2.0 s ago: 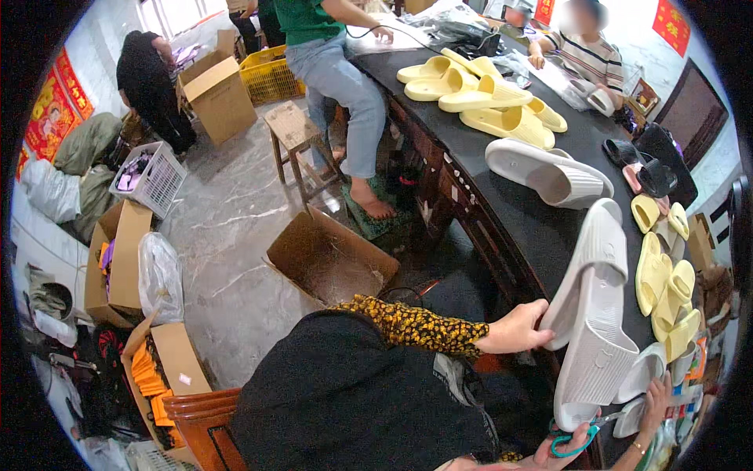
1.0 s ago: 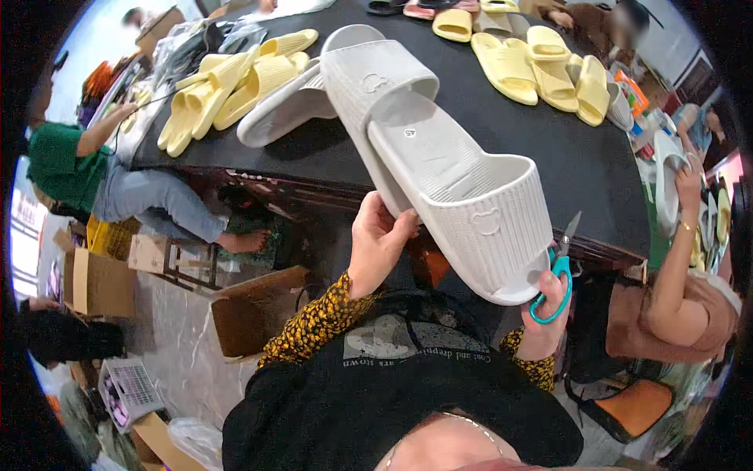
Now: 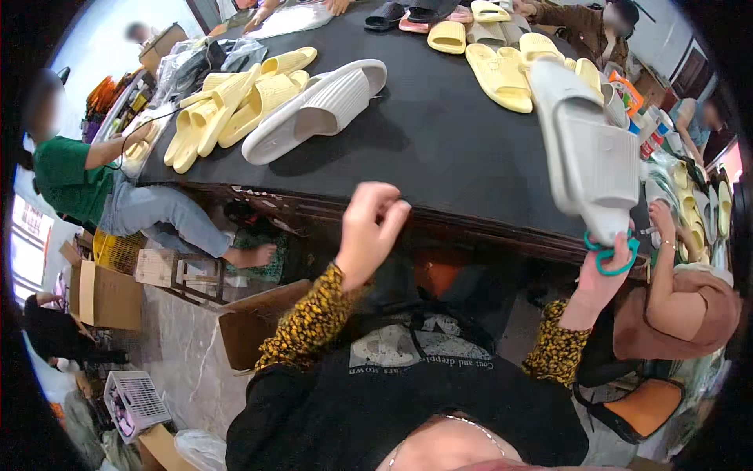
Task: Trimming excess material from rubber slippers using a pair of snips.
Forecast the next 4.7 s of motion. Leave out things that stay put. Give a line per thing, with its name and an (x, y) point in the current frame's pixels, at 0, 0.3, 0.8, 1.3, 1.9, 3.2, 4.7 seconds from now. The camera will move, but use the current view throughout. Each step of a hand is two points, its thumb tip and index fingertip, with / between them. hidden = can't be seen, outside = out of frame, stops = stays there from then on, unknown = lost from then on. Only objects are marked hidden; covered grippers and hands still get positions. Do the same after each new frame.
teal-handled snips: (612, 250) (603, 232) (581, 235) (568, 237) (548, 244) (517, 154) (521, 120)
pair of light gray slippers: (588, 147) (603, 169) (597, 167) stops
pair of light gray slippers: (315, 111) (315, 111) (324, 82) (354, 91) (358, 103) (391, 104) (405, 112)
left hand: (404, 207)/(396, 196) (347, 136)/(331, 126) (302, 71)/(310, 70) (323, 61)/(334, 62) (320, 56)/(330, 58) (339, 65)/(365, 63) (375, 123)/(368, 114)
right hand: (624, 236)/(624, 218) (595, 220)/(604, 213) (569, 231)/(581, 213) (552, 238)/(562, 217) (532, 249)/(541, 224) (489, 154)/(502, 123) (498, 119)/(504, 102)

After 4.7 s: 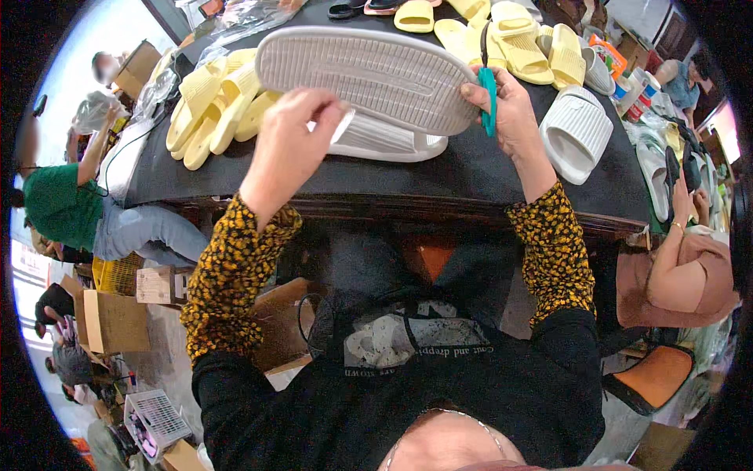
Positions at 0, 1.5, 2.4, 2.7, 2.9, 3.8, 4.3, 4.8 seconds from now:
teal-handled snips: (487, 87) (500, 113) (505, 86) (519, 81) (530, 73) (497, 102) (518, 91) (534, 55)
pair of light gray slippers: (371, 94) (397, 139) (381, 95) (373, 70) (359, 56) (374, 140) (395, 107) (414, 51)
left hand: (339, 108)/(333, 101) (330, 114)/(324, 91) (278, 91)/(273, 81) (257, 88)/(246, 81) (239, 90)/(222, 86) (309, 211)/(291, 203) (324, 218)/(321, 206) (436, 40)/(423, 24)
right hand: (462, 88)/(469, 72) (482, 120)/(494, 99) (486, 89)/(499, 69) (497, 81)/(521, 58) (500, 74)/(531, 48) (477, 95)/(477, 88) (495, 85)/(494, 67) (492, 40)/(513, 21)

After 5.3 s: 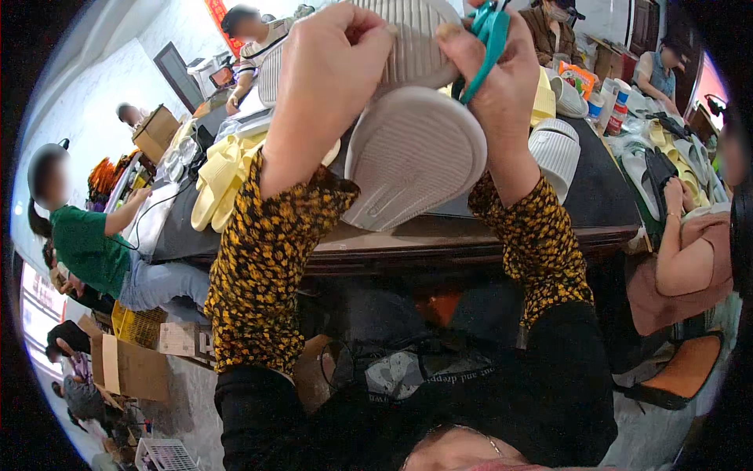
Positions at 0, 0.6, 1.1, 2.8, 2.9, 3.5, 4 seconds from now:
teal-handled snips: (488, 35) (371, 91) (360, 195) (466, 277) (465, 277) (464, 273) (461, 252)
pair of light gray slippers: (400, 106) (365, 125) (373, 174) (374, 217) (374, 219) (385, 228) (387, 230)
left hand: (387, 31)/(377, 30) (325, 84)/(338, 89) (326, 214)/(325, 222) (376, 234)/(355, 208) (377, 235)/(356, 210) (397, 259)/(372, 226) (413, 277)/(394, 242)
right hand: (446, 32)/(469, 2) (360, 104)/(364, 63) (351, 211)/(350, 175) (455, 292)/(461, 255) (455, 293)/(461, 256) (456, 282)/(462, 255) (463, 262)/(467, 236)

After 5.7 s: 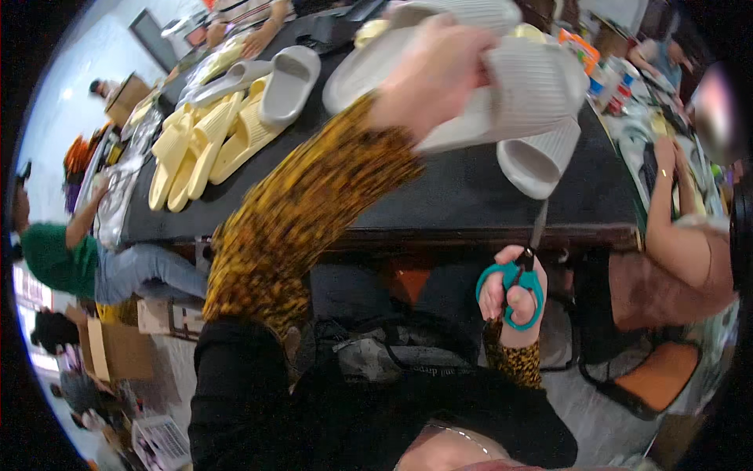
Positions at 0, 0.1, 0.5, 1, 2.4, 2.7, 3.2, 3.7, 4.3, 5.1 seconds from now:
teal-handled snips: (520, 277) (516, 274) (490, 252) (493, 187) (455, 180) (457, 179) (452, 173) (453, 173) (451, 221) (419, 280)
pair of light gray slippers: (494, 82) (526, 57) (519, 74) stops
pair of yellow slippers: (212, 141) (212, 141) (212, 141) (212, 141) (172, 106) (204, 97) (300, 197) (312, 182) (325, 219) (327, 238)
left hand: (490, 37)/(488, 32) (543, 75)/(537, 77) (461, 45)/(448, 44) (229, 105)/(216, 103) (163, 113)/(163, 109) (162, 124)/(164, 113) (288, 247)/(287, 239) (271, 193)/(265, 168) (307, 228)/(296, 225) (323, 260)/(310, 250)
right hand: (515, 293)/(498, 251) (514, 286)/(498, 251) (487, 266)/(471, 242) (485, 186)/(477, 159) (441, 194)/(442, 160) (443, 191)/(444, 157) (436, 187)/(438, 157) (436, 185)/(441, 156) (440, 240)/(442, 201) (420, 292)/(418, 257)

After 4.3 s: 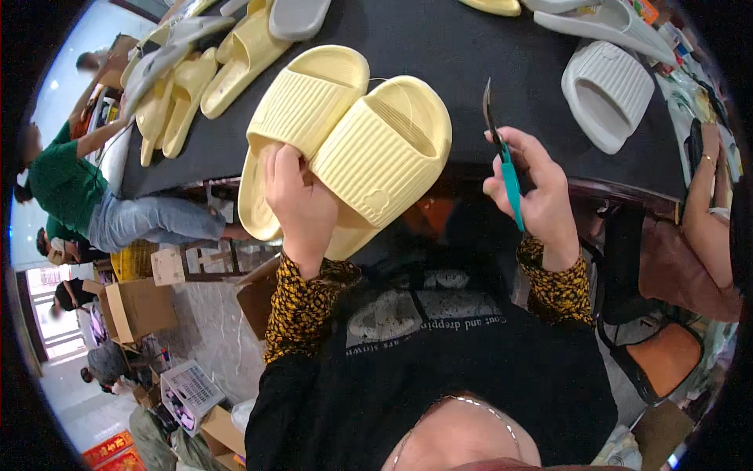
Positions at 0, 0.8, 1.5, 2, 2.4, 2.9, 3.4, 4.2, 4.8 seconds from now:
teal-handled snips: (504, 159) (459, 225) (462, 194) (459, 190) (464, 178) (520, 176) (574, 181) (563, 185) (473, 124)
pair of yellow slippers: (344, 147) (347, 171) (353, 178) (356, 179) (357, 176) (370, 173) (484, 58) (573, 22) (563, 30)
left hand: (321, 159)/(307, 156) (342, 198)/(326, 187) (361, 218)/(358, 207) (368, 221)/(365, 208) (366, 218)/(364, 201) (343, 199)/(338, 182) (434, 22)/(430, 13) (548, 26)/(540, 8) unknown
right hand: (489, 180)/(494, 133) (458, 239)/(459, 197) (469, 208)/(468, 167) (467, 201)/(464, 160) (467, 190)/(464, 152) (507, 184)/(522, 145) (557, 182)/(565, 152) (544, 188)/(554, 155) (460, 133)/(466, 98)

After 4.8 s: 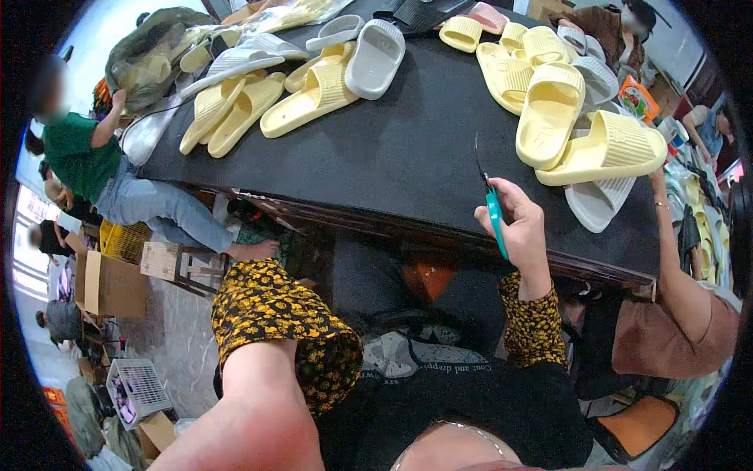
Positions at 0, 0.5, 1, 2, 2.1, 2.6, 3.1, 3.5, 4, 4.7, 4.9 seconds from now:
teal-handled snips: (492, 203) (517, 199) (521, 201) (525, 204) (524, 203) (528, 206) (523, 210) (517, 206) (520, 206) (519, 208) (502, 239)
pair of yellow slippers: (312, 92) (312, 92) (312, 92) (312, 92) (312, 92) (312, 92) (321, 87) (365, 109) (373, 124) (379, 141) (385, 179)
right hand: (480, 209)/(490, 181) (504, 200)/(505, 177) (504, 205)/(509, 178) (509, 202)/(515, 177) (510, 202)/(516, 177) (515, 205)/(522, 180) (508, 209)/(515, 184) (500, 209)/(507, 182) (503, 210)/(512, 185) (501, 215)/(508, 189) (486, 250)/(499, 216)

